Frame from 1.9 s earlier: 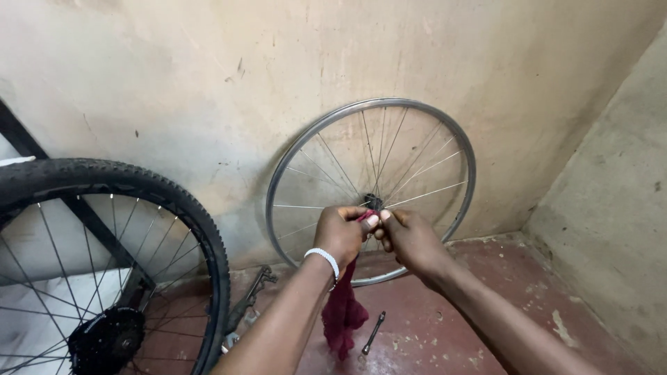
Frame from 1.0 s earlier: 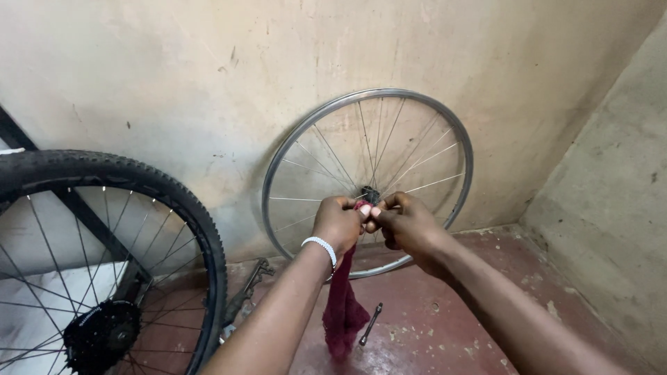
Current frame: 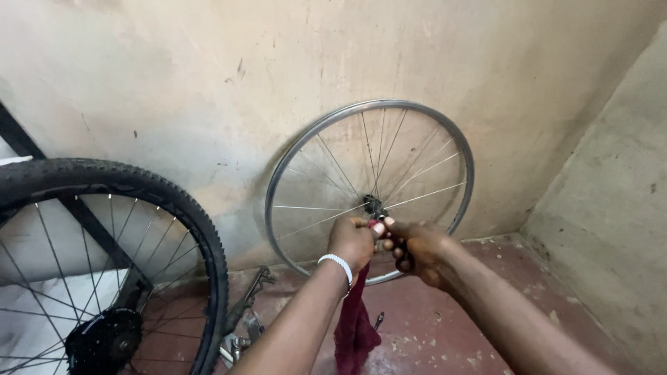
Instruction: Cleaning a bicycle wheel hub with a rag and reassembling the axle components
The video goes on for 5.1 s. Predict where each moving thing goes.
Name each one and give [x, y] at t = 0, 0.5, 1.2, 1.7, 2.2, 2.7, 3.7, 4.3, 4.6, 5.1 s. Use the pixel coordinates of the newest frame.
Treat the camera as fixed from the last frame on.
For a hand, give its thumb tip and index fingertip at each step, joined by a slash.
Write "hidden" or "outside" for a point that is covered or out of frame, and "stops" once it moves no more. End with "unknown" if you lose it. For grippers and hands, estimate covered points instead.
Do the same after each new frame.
maroon rag: [353, 321] [345, 312] [357, 318] [356, 312] [346, 318] [335, 300] [350, 280] [337, 280] [316, 296] [351, 303]
black axle rod: [378, 321] [378, 321] [378, 321] [378, 321] [378, 321] [378, 321] [383, 218] [356, 202] [370, 202] [376, 218]
handful of axle nuts and spacers: [400, 250] [402, 244] [398, 253] [396, 253] [404, 257] [401, 260] hidden [423, 211] [409, 223] [402, 239]
left hand: [378, 230]/[378, 227] [361, 220]/[365, 212] [380, 229]/[377, 226] [375, 211]/[374, 222] [356, 228]/[357, 237] [348, 236]/[338, 245] [378, 215]/[382, 222] [364, 215]/[359, 206] [373, 228]/[370, 221] [368, 249]/[368, 241]
right hand: [389, 221]/[391, 232] [398, 219]/[390, 231] [402, 247]/[384, 242] [404, 249]/[388, 238] [401, 241]/[392, 245] [395, 240]/[389, 244] [379, 226]/[383, 232] [423, 201]/[407, 197] [403, 207]/[394, 208] [400, 222]/[386, 229]

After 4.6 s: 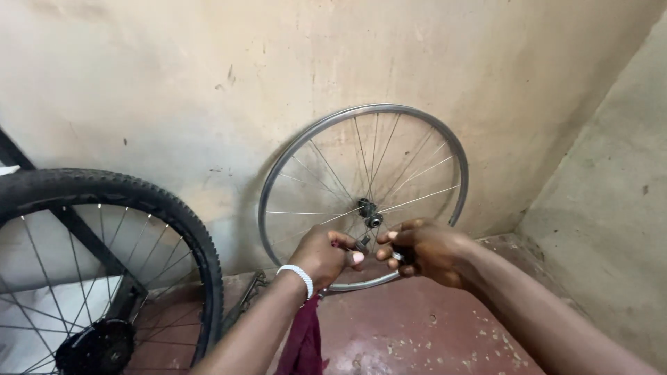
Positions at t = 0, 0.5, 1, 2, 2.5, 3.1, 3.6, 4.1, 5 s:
maroon rag: [303, 339] [342, 346] [315, 363] [310, 343] [319, 324] [345, 331] [331, 335] [332, 372] [332, 372]
black axle rod: [352, 252] [356, 274] [373, 287] [361, 249] [361, 238] [348, 247] stops
handful of axle nuts and spacers: [401, 255] [394, 272] [399, 273] [409, 274] [405, 266] [395, 272] [392, 275] [396, 273] [401, 262]
left hand: [363, 260]/[360, 251] [357, 286]/[358, 276] [369, 297]/[366, 290] [336, 240]/[337, 254] [338, 227]/[338, 223] [342, 224]/[339, 240] [345, 228]/[342, 234] stops
right hand: [393, 238]/[384, 239] [391, 254]/[377, 262] [372, 271]/[375, 291] [383, 239]/[385, 259] [387, 237]/[386, 251] [373, 244]/[376, 264] [372, 246]/[377, 261] [376, 239]/[381, 257] [378, 233]/[381, 250]

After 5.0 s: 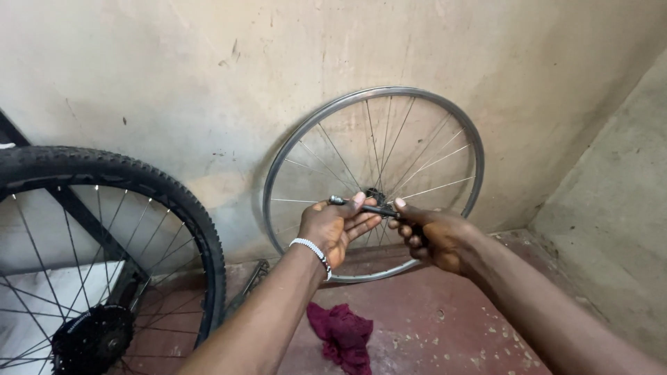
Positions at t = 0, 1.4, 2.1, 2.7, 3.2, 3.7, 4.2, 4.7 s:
black axle rod: [367, 208] [364, 205] [368, 206] [372, 211] [363, 211] [371, 207] [382, 208] [375, 207]
handful of axle nuts and spacers: [419, 233] [421, 229] [425, 227] stops
left hand: [359, 197]/[357, 202] [355, 194]/[352, 200] [359, 194]/[351, 201] [360, 195]/[349, 200] [352, 196]/[352, 211] [360, 189]/[354, 215] [374, 218]/[367, 210] [369, 200]/[357, 204]
right hand: [397, 203]/[399, 220] [399, 208]/[400, 211] [403, 195]/[401, 214] [402, 198]/[403, 211] [403, 201]/[401, 209] [407, 198]/[407, 207] [409, 195]/[411, 214] [407, 200]/[409, 214]

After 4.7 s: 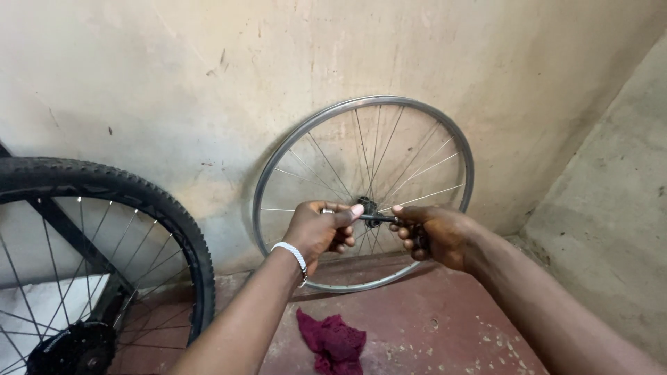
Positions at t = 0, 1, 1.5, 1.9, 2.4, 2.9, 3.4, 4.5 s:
black axle rod: [366, 217] [371, 233] [371, 231] [375, 236] [375, 232] [373, 234] [367, 234] [369, 223]
left hand: [359, 210]/[348, 214] [365, 229]/[358, 246] [369, 245]/[358, 237] [375, 257]/[363, 242] [369, 238]/[357, 239] [367, 229]/[357, 245] [362, 230]/[357, 241] [355, 212]/[349, 211]
right hand: [397, 210]/[399, 224] [399, 218]/[401, 225] [401, 218]/[398, 223] [403, 221]/[401, 223] [401, 225]/[400, 221] [399, 222]/[398, 227] [397, 223]/[398, 225] [402, 213]/[407, 222]

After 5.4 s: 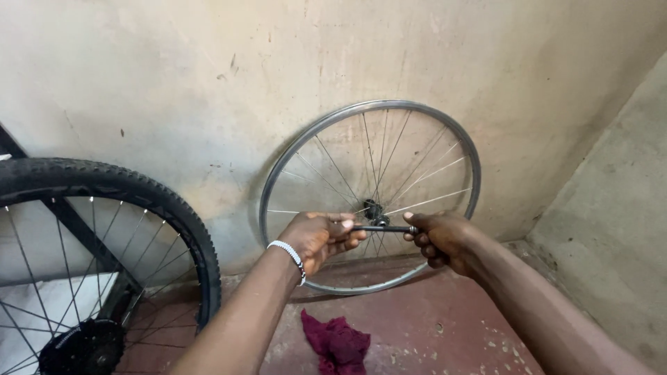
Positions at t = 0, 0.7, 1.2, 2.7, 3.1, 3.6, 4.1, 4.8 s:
black axle rod: [375, 228] [373, 226] [370, 212] [367, 222] [377, 219] [368, 227] [367, 221] [355, 222]
handful of axle nuts and spacers: [437, 251] [438, 252] [428, 251] [424, 246] [431, 242] [425, 245] [425, 243] [431, 240]
left hand: [349, 220]/[351, 219] [345, 211]/[343, 228] [347, 201]/[331, 201] [348, 200]/[338, 207] [348, 210]/[345, 203] [335, 199]/[341, 199] [344, 196]/[334, 212] [332, 190]/[329, 215]
right hand: [410, 221]/[412, 236] [408, 221]/[409, 239] [398, 218]/[403, 237] [401, 219]/[408, 229] [410, 214]/[416, 224] [403, 219]/[406, 227] [403, 220]/[408, 225] [410, 215]/[414, 220]

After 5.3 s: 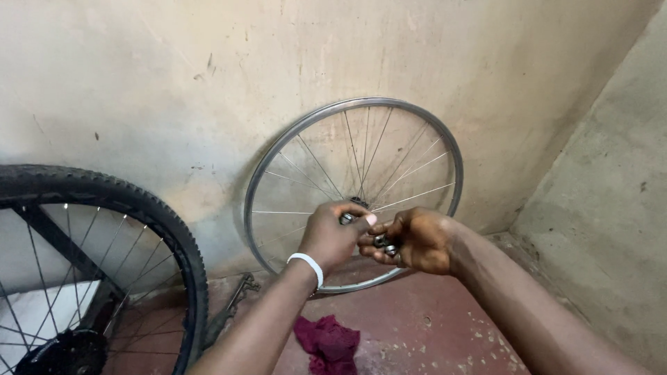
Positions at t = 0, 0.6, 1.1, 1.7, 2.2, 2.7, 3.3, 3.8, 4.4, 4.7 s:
black axle rod: [347, 221] [330, 277] [312, 293] [324, 285] [332, 248] [329, 235] [343, 233] [350, 232] [358, 232] [371, 217]
left hand: [369, 224]/[370, 220] [362, 226]/[364, 229] [375, 243]/[372, 238] [358, 226]/[356, 224] [304, 215]/[313, 208] [284, 224]/[290, 215] [307, 248]/[318, 252] [315, 244]/[332, 246] [343, 225]/[350, 239] [345, 216]/[358, 217]
right hand: [390, 228]/[374, 226] [378, 220]/[369, 236] [372, 199]/[363, 237] [366, 221]/[374, 224] [363, 232]/[366, 232] [364, 236]/[365, 235] [373, 207]/[376, 213] [380, 209]/[385, 207] [368, 204]/[369, 214] [399, 185]/[396, 202]

